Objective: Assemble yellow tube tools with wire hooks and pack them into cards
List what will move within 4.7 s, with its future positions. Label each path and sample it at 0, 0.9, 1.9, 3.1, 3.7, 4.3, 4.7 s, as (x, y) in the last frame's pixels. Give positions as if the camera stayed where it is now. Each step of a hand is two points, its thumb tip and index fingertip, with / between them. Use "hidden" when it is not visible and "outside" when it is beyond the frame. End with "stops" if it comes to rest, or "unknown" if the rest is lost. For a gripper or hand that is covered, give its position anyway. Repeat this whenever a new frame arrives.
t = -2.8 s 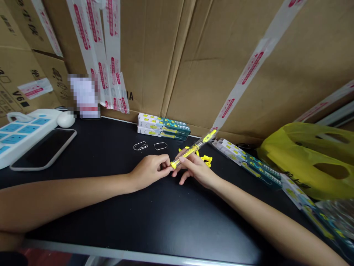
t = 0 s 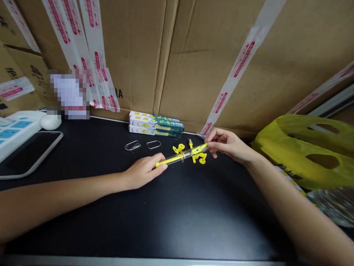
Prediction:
clear tube tool with yellow plunger: (181, 156) (179, 154) (178, 149) (181, 152) (183, 155) (183, 159) (183, 159)
yellow collar cap: (203, 155) (203, 155) (201, 154) (211, 146) (211, 148) (209, 153) (208, 154)
left hand: (167, 166)/(164, 168) (166, 162)/(162, 165) (166, 157)/(163, 162) (166, 158)/(166, 164) (167, 162)/(165, 166) (168, 164)/(166, 166) (168, 165)/(166, 166)
right hand: (208, 145)/(209, 143) (204, 144)/(204, 144) (204, 154)/(204, 150) (213, 152)/(212, 143) (212, 153)/(211, 145) (209, 158)/(210, 150) (210, 158)/(210, 152)

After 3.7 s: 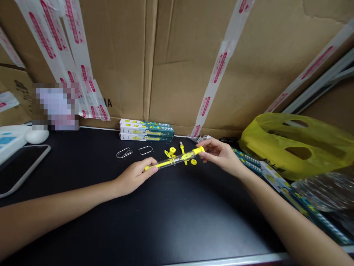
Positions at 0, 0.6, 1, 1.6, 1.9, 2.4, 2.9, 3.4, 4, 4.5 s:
clear tube tool with yellow plunger: (173, 160) (173, 163) (173, 163) (173, 162) (173, 160) (168, 158) (167, 159) stops
yellow collar cap: (199, 150) (197, 155) (197, 156) (198, 155) (198, 153) (194, 157) (191, 160) stops
left hand: (158, 167)/(157, 172) (158, 170)/(158, 172) (159, 170)/(158, 172) (158, 169)/(159, 169) (158, 167)/(158, 169) (151, 157)/(151, 154) (151, 157)/(151, 153) (152, 156)/(147, 161) (152, 155)/(148, 160) (153, 157)/(150, 158)
right hand: (200, 155)/(198, 148) (197, 160)/(197, 153) (198, 160)/(197, 154) (197, 161)/(200, 154) (201, 156)/(199, 151) (196, 162)/(197, 155) (191, 165)/(192, 158) stops

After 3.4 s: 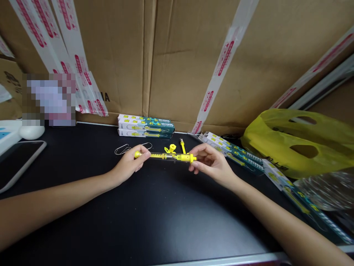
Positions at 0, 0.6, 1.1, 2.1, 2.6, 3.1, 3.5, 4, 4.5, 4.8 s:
right hand: (192, 165)/(192, 156) (192, 164)/(193, 157) (190, 164)/(191, 157) (190, 155)/(191, 153) (194, 156)/(194, 153) (192, 156)/(193, 153) (192, 156)/(192, 155) (195, 151)/(192, 159) (192, 159)/(194, 154) (194, 154)/(194, 164)

